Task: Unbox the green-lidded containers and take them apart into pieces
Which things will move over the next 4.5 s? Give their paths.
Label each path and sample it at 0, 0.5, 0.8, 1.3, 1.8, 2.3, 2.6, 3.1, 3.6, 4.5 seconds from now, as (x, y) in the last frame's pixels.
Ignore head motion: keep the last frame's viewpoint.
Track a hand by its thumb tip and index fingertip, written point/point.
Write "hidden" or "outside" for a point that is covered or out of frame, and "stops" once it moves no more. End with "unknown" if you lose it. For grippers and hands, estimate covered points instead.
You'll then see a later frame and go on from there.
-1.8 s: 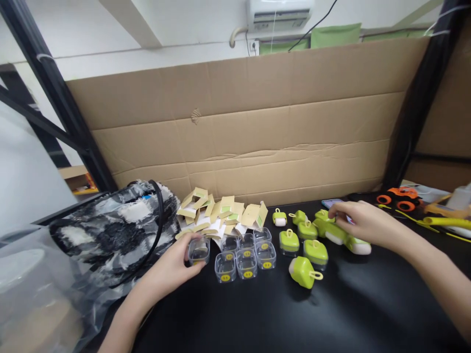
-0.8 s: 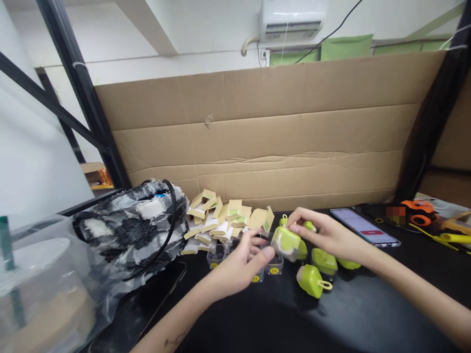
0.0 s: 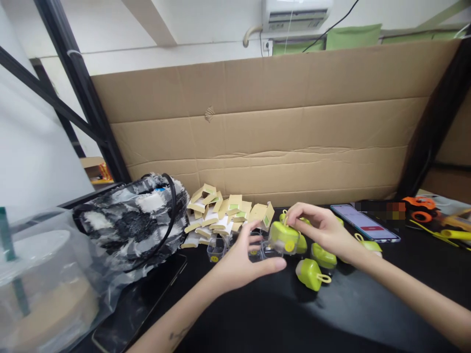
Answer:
clear plastic cup with yellow sticker: (281, 242) (212, 267) (204, 265) (211, 266) stops
clear plastic cup with yellow sticker: (295, 250) (295, 250) (295, 250) (293, 265) (290, 286) (213, 304) (206, 297) (208, 290) stops
clear plastic cup with yellow sticker: (323, 264) (323, 264) (323, 264) (323, 264) (323, 264) (323, 264) (323, 264) (305, 236) (304, 295) (281, 295)
green lid with loop: (285, 232) (307, 207) (309, 221) (293, 229) hidden hidden hidden (287, 231) stops
green lid with loop: (300, 242) (300, 242) (300, 242) (297, 251) (293, 265) (297, 238) (302, 239) stops
green lid with loop: (323, 254) (323, 254) (323, 254) (323, 254) (323, 254) (323, 254) (323, 254) (313, 232) (303, 276) (330, 253)
left hand: (279, 260)/(262, 226) (219, 282)/(224, 250) (201, 275)/(206, 244) (213, 263)/(210, 233) (286, 270)/(293, 270) (203, 311)/(212, 284) (196, 302)/(205, 280) (244, 265)/(247, 245) (300, 284)/(294, 273) (283, 313)/(285, 277)
right hand: (288, 218)/(291, 226) (315, 200)/(313, 203) (313, 221)/(306, 225) (297, 224)/(298, 229) (299, 249)/(295, 254) (300, 229)/(294, 233) (311, 237)/(310, 235) (324, 231)/(328, 240) (306, 264)/(295, 266) (320, 233)/(322, 236)

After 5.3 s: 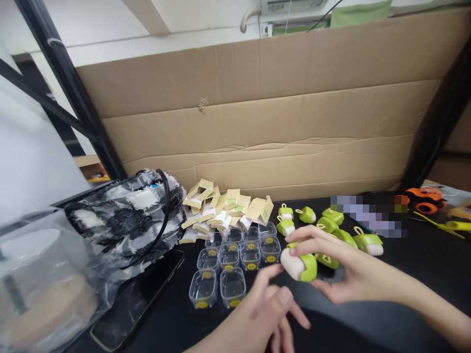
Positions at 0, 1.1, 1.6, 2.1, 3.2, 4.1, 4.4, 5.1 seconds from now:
green lid with loop: (306, 265) (292, 304) (305, 248) (297, 242) (297, 245) (290, 247) stops
green lid with loop: (286, 227) (286, 227) (286, 227) (286, 227) (286, 227) (291, 221) (299, 271) (301, 303)
pale pink capsule insert: (292, 263) (285, 312) (287, 301) (294, 277) (250, 277) stops
white capsule insert: (289, 232) (289, 232) (289, 232) (289, 232) (289, 232) (291, 231) (296, 285) (291, 312)
left hand: (287, 288)/(290, 274) (308, 335)/(290, 265) (307, 331)/(286, 284) (287, 282)/(296, 273) (312, 326)/(313, 309) (288, 276)/(295, 273) (287, 270)/(289, 278) (321, 323)/(299, 287)
right hand: (317, 283)/(290, 261) (297, 326)/(269, 307) (310, 268)/(298, 241) (297, 252)/(295, 228) (298, 256)/(293, 244) (296, 214)/(283, 215) (304, 290)/(298, 263) (315, 331)/(280, 291)

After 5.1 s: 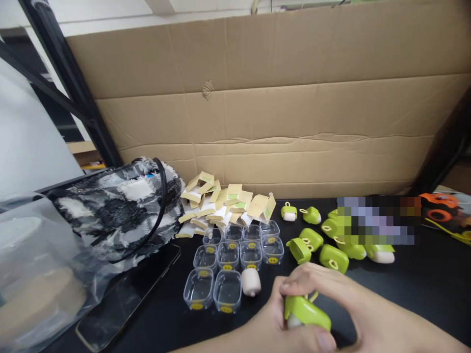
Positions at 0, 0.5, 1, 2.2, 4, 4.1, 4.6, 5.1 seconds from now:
green lid with loop: (308, 313) (313, 321) (323, 345) (303, 221) stops
green lid with loop: (288, 211) (288, 211) (288, 211) (285, 212) (325, 266) (318, 222) (286, 216) (288, 216)
white capsule insert: (296, 323) (303, 335) outside (276, 285) (269, 276) stops
pale pink capsule insert: (289, 217) (289, 217) (289, 217) (288, 217) (306, 327) (297, 294) (294, 278) (290, 269)
left hand: (337, 346)/(306, 295) outside/(309, 299) outside/(320, 318) (271, 286)/(272, 284) outside/(301, 293) (314, 331)/(298, 284) (299, 292)/(295, 274) (305, 296)/(307, 270)
right hand: (323, 347)/(286, 300) outside/(292, 317) outside/(314, 340) (288, 211)/(292, 208) (332, 289)/(303, 242) (316, 236)/(307, 211) (282, 215)/(284, 208) (316, 219)/(301, 209)

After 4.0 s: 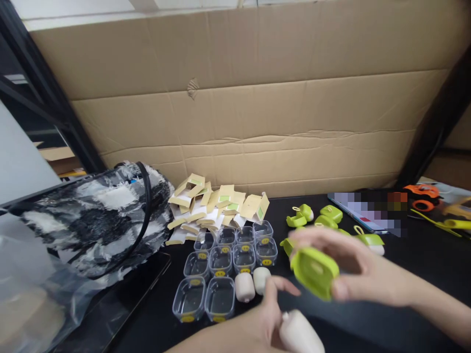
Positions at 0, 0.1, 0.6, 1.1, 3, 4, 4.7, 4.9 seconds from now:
green lid with loop: (315, 272) (307, 223) (278, 216) stops
green lid with loop: (305, 212) (305, 212) (302, 211) (301, 210) (323, 246) (299, 208) (301, 212) (301, 212)
green lid with loop: (304, 238) (304, 238) (304, 238) (304, 238) (304, 238) (304, 238) (303, 237) (304, 223)
pale pink capsule insert: (300, 333) (290, 299) (288, 280) (283, 271) stops
pale pink capsule insert: hidden hidden hidden hidden hidden (279, 219) (284, 232) (284, 232)
left hand: outside/(295, 296) (308, 338)/(291, 289) (293, 295)/(289, 277) (299, 300)/(300, 273) unknown
right hand: (324, 294)/(295, 245) (306, 238)/(297, 211) (275, 216)/(276, 209) (308, 218)/(294, 208) (321, 263)/(304, 230) (298, 209)/(298, 204) (301, 242)/(289, 230) (303, 228)/(296, 217)

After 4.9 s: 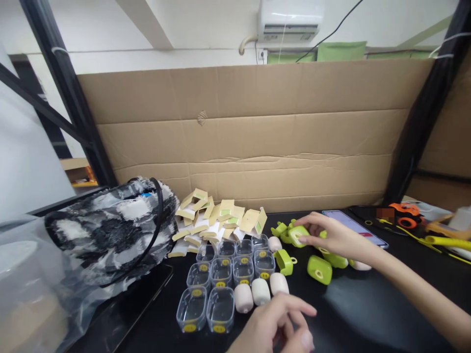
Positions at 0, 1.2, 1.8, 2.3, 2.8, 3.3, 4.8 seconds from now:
green lid with loop: (284, 262) (284, 262) (284, 262) (284, 262) (301, 253) stops
green lid with loop: (298, 235) hidden (307, 232) (307, 236) (306, 241) stops
white capsule insert: hidden hidden hidden (311, 330) (284, 262) stops

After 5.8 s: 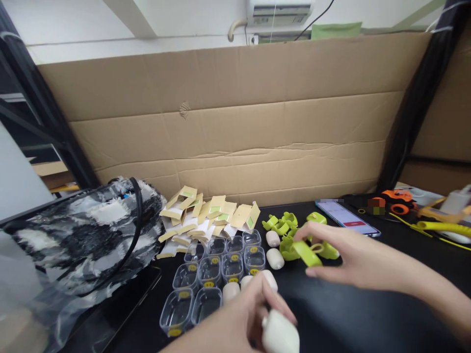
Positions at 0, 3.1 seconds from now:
white capsule insert: (280, 333) (259, 228)
left hand: outside/(296, 323) (298, 294)/(295, 289)

